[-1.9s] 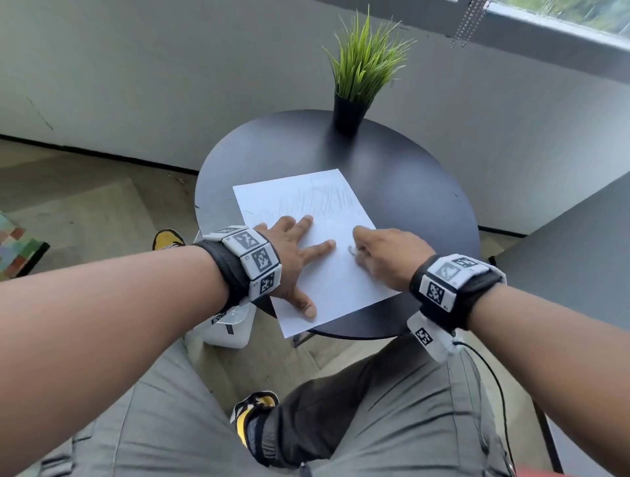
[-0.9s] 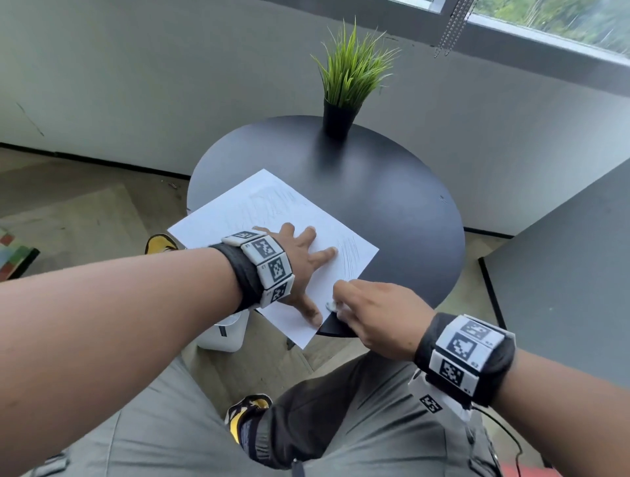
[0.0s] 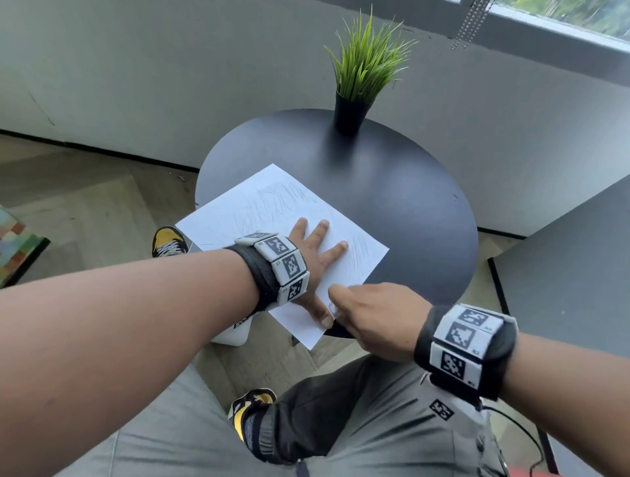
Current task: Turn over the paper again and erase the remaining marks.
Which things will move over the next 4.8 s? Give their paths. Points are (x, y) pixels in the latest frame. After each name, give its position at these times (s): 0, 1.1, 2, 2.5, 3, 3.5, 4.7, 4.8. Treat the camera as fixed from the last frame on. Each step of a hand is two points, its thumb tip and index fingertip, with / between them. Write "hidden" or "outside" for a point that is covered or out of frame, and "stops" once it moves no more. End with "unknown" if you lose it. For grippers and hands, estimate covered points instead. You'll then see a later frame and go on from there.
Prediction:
small white eraser: (337, 315) (356, 268) (332, 265) (345, 241) (350, 237) (343, 256) (352, 242) (339, 272)
left hand: (332, 325)/(345, 238) (331, 324)/(343, 238) (331, 326)/(334, 235) (331, 324)/(331, 234) (332, 326)/(332, 235) (332, 324)/(332, 234) (336, 326)/(345, 233) (335, 328)/(345, 233)
right hand: (341, 315)/(352, 311) (362, 270)/(371, 269) (338, 267)/(340, 262) (349, 244)/(361, 241) (353, 235)/(362, 234) (345, 253)/(354, 249) (355, 245)/(364, 243) (344, 273)/(345, 266)

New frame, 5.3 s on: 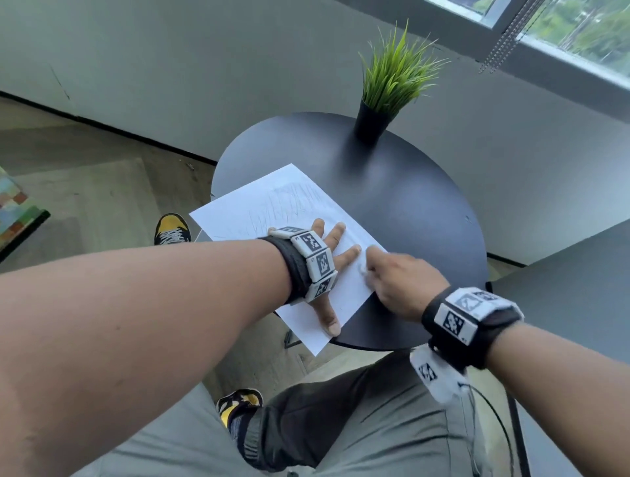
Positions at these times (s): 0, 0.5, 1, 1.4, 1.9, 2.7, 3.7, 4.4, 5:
small white eraser: (364, 269) (365, 267) (369, 270) (364, 288) (360, 272) hidden hidden (352, 264) (354, 242)
left hand: (342, 339)/(359, 242) (342, 340)/(361, 245) (343, 338)/(360, 243) (341, 312)/(346, 257) (336, 316)/(359, 245) (336, 315)/(360, 243) (342, 316)/(342, 235) (338, 315)/(332, 231) (336, 327)/(335, 236)
right hand: (365, 273)/(378, 275) (367, 268)/(375, 269) (370, 274)/(380, 274) (364, 288)/(369, 286) (362, 275)/(366, 271) (380, 260)/(383, 257) (347, 296)/(353, 296) (355, 265)/(364, 268) (359, 243)/(368, 245)

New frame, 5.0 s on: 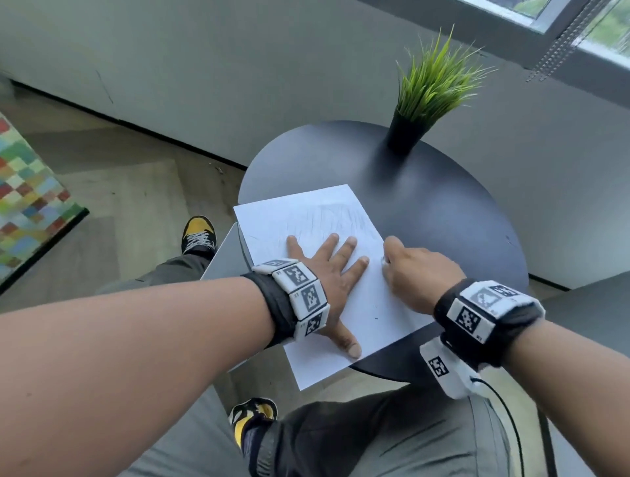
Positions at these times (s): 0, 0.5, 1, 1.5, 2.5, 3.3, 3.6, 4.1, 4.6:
white sheet of paper: (330, 275) (329, 277) (327, 279) (327, 276) (334, 280) (328, 266) (382, 191) (393, 204) (348, 261)
small white eraser: (384, 263) (380, 258) (379, 266) (379, 274) (457, 286) (467, 307) (472, 316) (472, 316) (452, 301)
left hand: (360, 351)/(362, 252) (359, 353)/(363, 253) (359, 353)/(363, 253) (362, 351)/(364, 253) (361, 310)/(349, 257) (260, 267)/(259, 272) (284, 198)/(279, 204) (304, 223)/(291, 230) (278, 274)/(269, 281)
right hand: (388, 262)/(398, 265) (385, 258)/(394, 258) (380, 274)/(387, 271) (383, 279)/(389, 275) (456, 283)/(459, 285) (432, 294)/(431, 287) (459, 224)/(467, 210) (453, 249)/(449, 251) (445, 308)/(440, 290)

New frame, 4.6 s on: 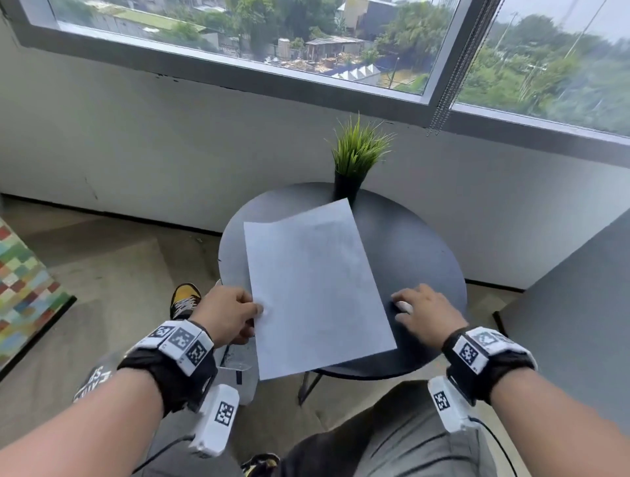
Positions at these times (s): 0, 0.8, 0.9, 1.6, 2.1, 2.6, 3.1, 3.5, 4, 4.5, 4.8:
white sheet of paper: (312, 288) (340, 334) (348, 346) stops
small white eraser: (403, 307) (350, 289) (331, 289) (308, 271) (289, 275) (281, 296) (290, 272) (296, 274) (296, 286) stops
left hand: (257, 309)/(250, 315) (301, 353)/(293, 295) (308, 356)/(303, 300) (291, 325)/(292, 268) (292, 326)/(290, 262) (292, 328)/(290, 263) (290, 330)/(289, 263) (289, 333)/(291, 264) (289, 337)/(293, 267) (288, 339)/(295, 267) (287, 338)/(298, 266)
right hand: (398, 314)/(393, 300) (347, 286)/(354, 288) (331, 288)/(337, 288) (304, 271)/(311, 271) (288, 276)/(297, 275) (284, 297)/(291, 292) (293, 277)/(297, 274) (294, 275)/(302, 272) (303, 290)/(298, 283) (304, 285)/(306, 279) (310, 284)/(309, 280)

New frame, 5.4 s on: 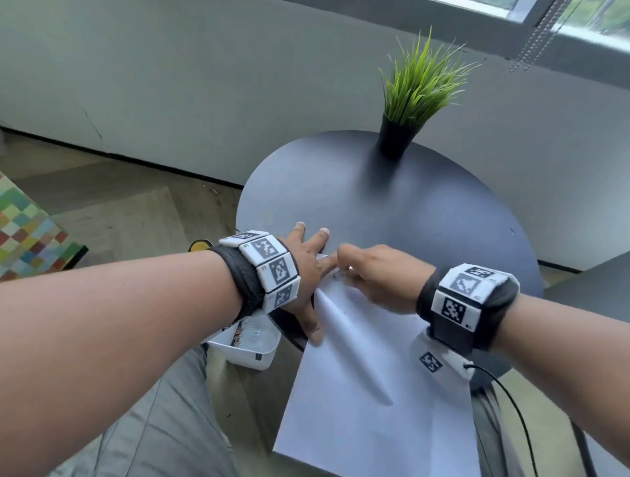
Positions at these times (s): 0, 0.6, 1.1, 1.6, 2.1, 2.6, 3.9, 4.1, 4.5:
white sheet of paper: (380, 364) (384, 349) stops
small white eraser: (338, 273) (337, 283) (356, 253) (334, 303) (361, 260) (364, 255) (368, 255) (369, 255) (365, 263)
left hand: (321, 343)/(346, 248) (339, 332)/(343, 248) (340, 333)/(340, 246) (340, 335)/(342, 248) (337, 336)/(347, 249) (353, 329)/(348, 248) (350, 337)/(353, 251) stops
right hand: (342, 279)/(345, 270) (341, 282)/(347, 275) (357, 253)/(362, 249) (337, 301)/(334, 294) (363, 263)/(363, 259) (364, 257)/(372, 255) (350, 283)/(353, 270) (369, 258)/(380, 253) (368, 269)/(372, 262)

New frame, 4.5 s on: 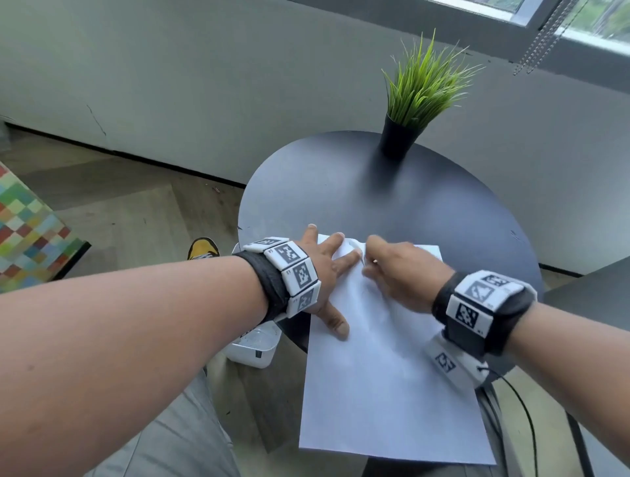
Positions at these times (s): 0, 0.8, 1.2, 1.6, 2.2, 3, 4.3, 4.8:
small white eraser: (366, 263) (373, 264) (348, 302) (369, 280) (360, 293) (388, 254) (362, 276) (378, 255)
right hand: (369, 268)/(373, 261) (377, 262)/(378, 261) (354, 307)/(352, 299) (376, 287)/(374, 279) (367, 297)/(372, 288) (390, 253)/(403, 258) (379, 287)/(370, 281) (387, 263)/(389, 259)

